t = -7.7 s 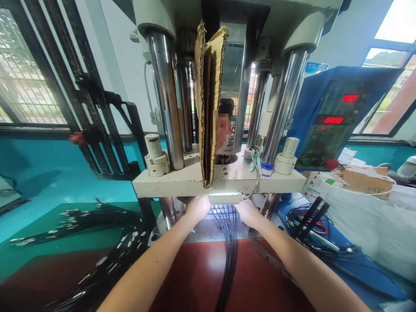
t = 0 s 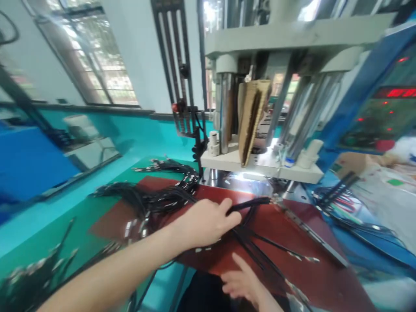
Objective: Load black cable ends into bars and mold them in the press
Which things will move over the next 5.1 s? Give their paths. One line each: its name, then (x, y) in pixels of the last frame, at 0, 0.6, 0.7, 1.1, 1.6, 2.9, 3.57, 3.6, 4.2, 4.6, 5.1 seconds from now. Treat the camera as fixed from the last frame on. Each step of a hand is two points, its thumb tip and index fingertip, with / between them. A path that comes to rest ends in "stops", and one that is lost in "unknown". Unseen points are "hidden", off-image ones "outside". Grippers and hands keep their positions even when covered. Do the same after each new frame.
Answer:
black cable bundle with metal plugs: (224, 213) (249, 255) (255, 251) (266, 238) (279, 231) (266, 235) (269, 242) stops
long metal loading bar: (309, 231) (309, 231) (309, 231) (309, 231) (309, 231) (303, 226) (310, 240) (312, 242) (308, 233) (312, 232) (309, 231)
left hand: (223, 223)/(230, 221) (258, 274)/(262, 272) (275, 271)/(281, 267) (299, 254)/(295, 252) (321, 241)/(313, 253) (313, 237)/(307, 243) (317, 249)/(309, 252) (317, 249)/(309, 253) (314, 252)/(309, 260) (313, 247)/(304, 244) (311, 249)/(305, 247)

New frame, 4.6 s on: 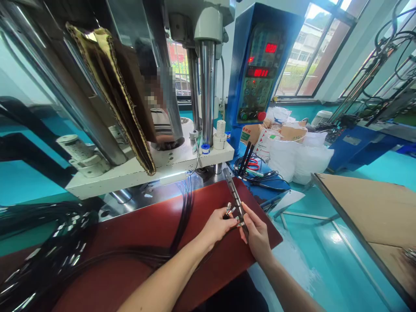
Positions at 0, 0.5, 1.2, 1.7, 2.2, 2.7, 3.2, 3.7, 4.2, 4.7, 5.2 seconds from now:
long metal loading bar: (237, 203) (234, 204) (236, 204) (233, 208) (235, 206) (231, 206) (230, 207) (232, 204) (230, 206) (230, 205) (225, 208)
left hand: (238, 218)/(232, 219) (237, 221)/(233, 222) (232, 213)/(228, 218) (231, 215)/(231, 218) (226, 212)/(226, 215) (226, 207)/(222, 213) (228, 210)/(227, 215) (224, 204)/(223, 214) (226, 206)/(224, 217) (218, 198)/(218, 205) (222, 205)/(219, 215)
right hand: (245, 214)/(242, 203) (241, 216)/(238, 204) (244, 214)/(240, 204) (241, 216)/(237, 206) (243, 216)/(239, 205) (240, 219)/(236, 207) (239, 220)/(234, 208) (242, 217)/(238, 206) (238, 219)/(234, 207) (240, 218)/(236, 207) (237, 221)/(232, 210)

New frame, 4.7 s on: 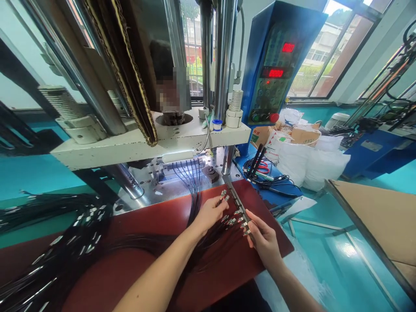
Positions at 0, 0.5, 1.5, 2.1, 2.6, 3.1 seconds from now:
black cable bundle with metal plugs: (208, 240) (208, 239) (205, 239) (205, 240) (205, 242) (204, 248)
long metal loading bar: (240, 209) (234, 211) (232, 212) (234, 212) (231, 211) (226, 220)
left hand: (227, 201)/(227, 207) (231, 208)/(228, 217) (222, 205)/(221, 213) (220, 198)/(216, 207) (220, 198)/(217, 206) (214, 203)/(211, 212)
right hand: (250, 223)/(245, 211) (247, 226)/(241, 213) (246, 226)/(240, 214) (247, 225)/(242, 213) (245, 226)/(241, 214) (241, 233)/(235, 219)

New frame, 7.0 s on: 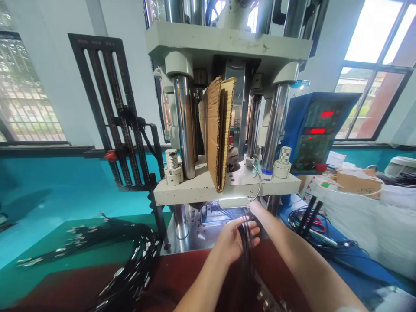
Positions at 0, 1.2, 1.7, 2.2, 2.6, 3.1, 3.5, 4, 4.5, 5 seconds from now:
black cable bundle with metal plugs: (246, 241) (254, 306) (234, 293) (175, 260) (146, 243) (76, 205) (102, 220) (128, 236) stops
long metal loading bar: (266, 295) (266, 295) (266, 295) (266, 295) (266, 295) (266, 295) (266, 295) outside outside outside
long metal loading bar: hidden (316, 282) (314, 286) (320, 289) stops
left hand: (243, 217)/(247, 218) (266, 281)/(275, 294) (246, 267)/(255, 279) (183, 239)/(188, 245) (143, 220)/(150, 228) (38, 188)/(40, 193) unknown
right hand: (241, 192)/(240, 194) (357, 285)/(357, 297) (360, 301)/(359, 307) outside outside outside outside outside outside outside

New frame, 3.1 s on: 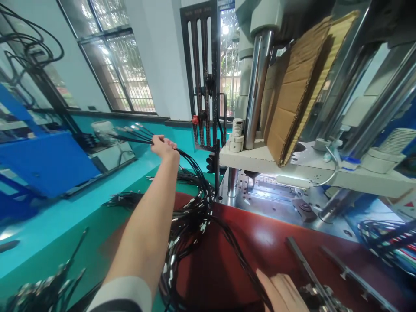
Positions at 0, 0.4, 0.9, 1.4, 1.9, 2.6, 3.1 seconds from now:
black cable bundle with metal plugs: (176, 152) (186, 166) (199, 182) stops
black cable bundle with metal plugs: (257, 286) (257, 286) (257, 286) outside outside (290, 311) (287, 308)
long metal loading bar: (312, 277) (312, 277) (320, 300) (318, 298) (318, 297) (319, 301) (321, 302)
right hand: (270, 296)/(257, 270) outside/(260, 287) outside outside outside/(339, 311) outside/(334, 311) outside/(336, 311)

